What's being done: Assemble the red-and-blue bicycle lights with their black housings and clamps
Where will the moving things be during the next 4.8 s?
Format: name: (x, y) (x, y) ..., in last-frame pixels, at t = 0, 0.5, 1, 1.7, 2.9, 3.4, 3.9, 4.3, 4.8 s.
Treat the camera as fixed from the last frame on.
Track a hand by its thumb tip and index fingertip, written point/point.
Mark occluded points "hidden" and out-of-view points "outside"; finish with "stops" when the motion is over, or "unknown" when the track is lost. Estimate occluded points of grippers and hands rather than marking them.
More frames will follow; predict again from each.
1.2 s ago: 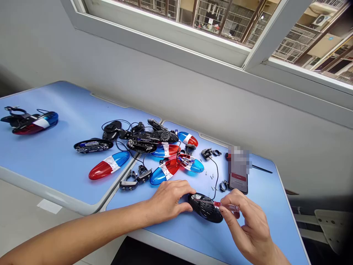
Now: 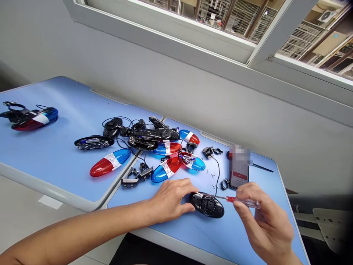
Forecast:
red-and-blue bicycle light with black housing: (207, 205) (207, 206) (208, 207) (208, 207) (204, 200) (203, 196) (202, 196) (208, 204) (200, 209)
screwdriver with clear red handle: (231, 199) (230, 191) (263, 200) hidden hidden hidden hidden hidden hidden
small silver screw: hidden hidden hidden (216, 230) (222, 203) (221, 206) (210, 214) (215, 222) (203, 210)
left hand: (193, 209)/(198, 195) (194, 203)/(198, 188) (197, 197)/(200, 201) (191, 213)/(197, 191) (204, 217)/(204, 192) (203, 209)/(202, 188) (203, 211)/(200, 186) (203, 214)/(201, 193) (200, 221)/(202, 197)
right hand: (236, 202)/(237, 203) (236, 193)/(237, 193) (255, 203)/(249, 201) (222, 228)/(218, 235) (225, 201)/(220, 205) (220, 204)/(214, 195) (213, 210)/(208, 210) (220, 221)/(216, 221) (217, 210)/(208, 216)

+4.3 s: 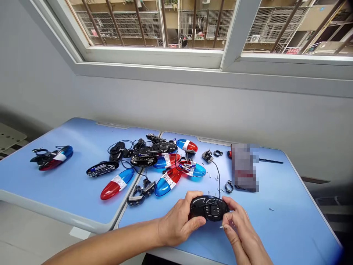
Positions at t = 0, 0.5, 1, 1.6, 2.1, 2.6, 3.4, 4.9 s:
red-and-blue bicycle light with black housing: (208, 208) (203, 215) (200, 214) (205, 211) (204, 208) stops
screwdriver with clear red handle: hidden hidden (236, 218) (253, 212) (226, 217) (221, 217) (218, 216) (220, 212)
small silver screw: (222, 227) (202, 215) hidden hidden hidden hidden hidden hidden
left hand: (206, 220)/(204, 198) (208, 229)/(206, 203) (208, 233)/(205, 207) (208, 228)/(203, 201) (208, 223)/(204, 198) stops
right hand: (226, 224)/(222, 226) (216, 213)/(208, 220) (204, 209)/(201, 219) (258, 212)/(239, 201) (235, 224)/(223, 217) (231, 223)/(218, 218) (227, 224)/(215, 219) (221, 223)/(224, 220)

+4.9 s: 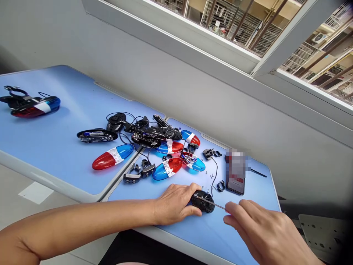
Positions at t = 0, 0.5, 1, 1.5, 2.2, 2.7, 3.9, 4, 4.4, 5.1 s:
red-and-blue bicycle light with black housing: (202, 201) (201, 201) (201, 200) (201, 201) (201, 199) (201, 198) (201, 198) (199, 198) (200, 197) (199, 194)
screwdriver with clear red handle: (227, 209) (225, 207) (229, 210) (224, 209) (223, 209) (220, 210) (220, 206) stops
left hand: (201, 213)/(200, 192) (201, 214)/(200, 193) (201, 213)/(200, 193) (201, 214)/(200, 193) (200, 212)/(200, 192) (200, 211)/(200, 192) (198, 211)/(201, 192) (199, 210)/(201, 192) (198, 209)/(200, 191) (197, 205)/(199, 187)
right hand: (230, 219)/(228, 216) (230, 208)/(233, 216) (231, 209)/(234, 220) (236, 212)/(232, 223) (239, 218)/(232, 228) (235, 217)/(230, 227) (223, 195)/(223, 218) (223, 200)/(222, 211) (225, 199)/(226, 217) (223, 202)/(226, 208)

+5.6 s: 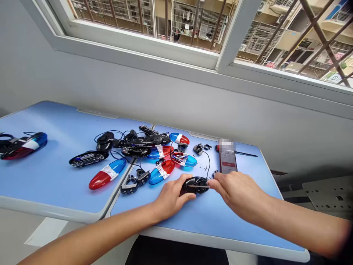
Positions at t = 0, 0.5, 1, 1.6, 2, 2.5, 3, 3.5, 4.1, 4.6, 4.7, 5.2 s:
red-and-blue bicycle light with black housing: (195, 185) (195, 187) (191, 182) (192, 192) (192, 194) (192, 194) (192, 194) (193, 195) (189, 189) (186, 188) (185, 188) (190, 190)
screwdriver with clear red handle: (210, 187) (210, 184) (265, 176) (270, 170) (271, 180) (266, 188) (247, 240) (235, 252) (250, 247) (277, 243) (278, 245) (257, 248)
black wired switch with clamp: (198, 149) (198, 149) (198, 149) (198, 149) (198, 149) (201, 151) (216, 207) (226, 209) (249, 206) (282, 220) (284, 224) (249, 223)
left hand: (194, 195)/(194, 180) (192, 195)/(195, 179) (186, 187)/(185, 174) (187, 182)/(190, 176) (193, 148)/(203, 147) (197, 147)/(203, 148) (203, 198)/(222, 206) (197, 204)/(203, 191) (181, 195)/(198, 183) (191, 194)/(192, 185) (191, 192)/(193, 183) (191, 192)/(191, 180)
right hand: (212, 180)/(220, 192) (216, 182)/(223, 190) (275, 176)/(261, 176) (280, 169)/(270, 168) (284, 169)/(272, 182) (273, 172)/(265, 183) (228, 199)/(211, 201) (234, 223)/(218, 208) (259, 213)/(247, 207) (306, 224)/(277, 218) (308, 226)/(278, 221) (258, 239)/(246, 225)

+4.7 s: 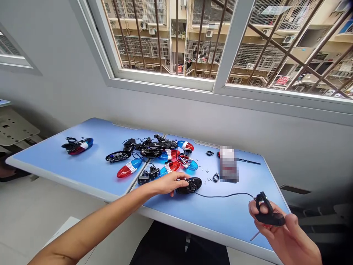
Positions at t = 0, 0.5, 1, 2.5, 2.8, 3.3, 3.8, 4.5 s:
red-and-blue bicycle light with black housing: (188, 185) (192, 190) (193, 190) (193, 190) (194, 190) (195, 193) stops
screwdriver with clear red handle: (261, 229) (237, 222) hidden hidden (287, 231) (266, 204) (252, 211) (227, 225)
black wired switch with clamp: (268, 212) (234, 205) (215, 204) (244, 209) (244, 198) hidden hidden (240, 187)
black ring clamp: (216, 177) (216, 177) (216, 177) (216, 177) (216, 177) (216, 177) (219, 177) (214, 200)
left hand: (191, 185)/(194, 180) (191, 186)/(193, 180) (184, 190)/(189, 179) (184, 196)/(192, 175) (192, 195)/(195, 179) (191, 196)/(193, 185) (189, 195)/(193, 183) (192, 194)/(200, 187)
right hand: (285, 211)/(263, 209) (237, 213)/(231, 208) (213, 214)/(216, 213) (250, 212)/(245, 210) (253, 202)/(246, 195) (232, 189)/(227, 187) (223, 179)/(221, 181) (216, 196)/(213, 202)

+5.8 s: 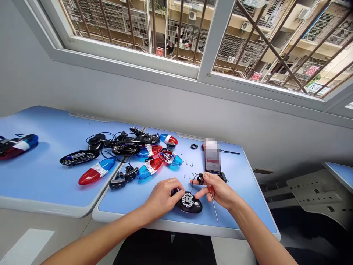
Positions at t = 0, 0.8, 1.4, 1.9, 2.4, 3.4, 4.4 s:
black ring clamp: (201, 179) (193, 187) (187, 193) hidden hidden hidden (209, 197)
left hand: (183, 190)/(183, 197) (177, 188)/(185, 187) (182, 195)/(185, 195) (181, 206)/(186, 192) (182, 205)/(188, 190) (185, 204)/(190, 198) (179, 205)/(181, 190)
right hand: (201, 173)/(200, 180) (194, 192)/(192, 193) (186, 196)/(187, 196) (192, 191)/(192, 196) (189, 191)/(188, 194) (187, 196)/(185, 198) (211, 191)/(210, 197)

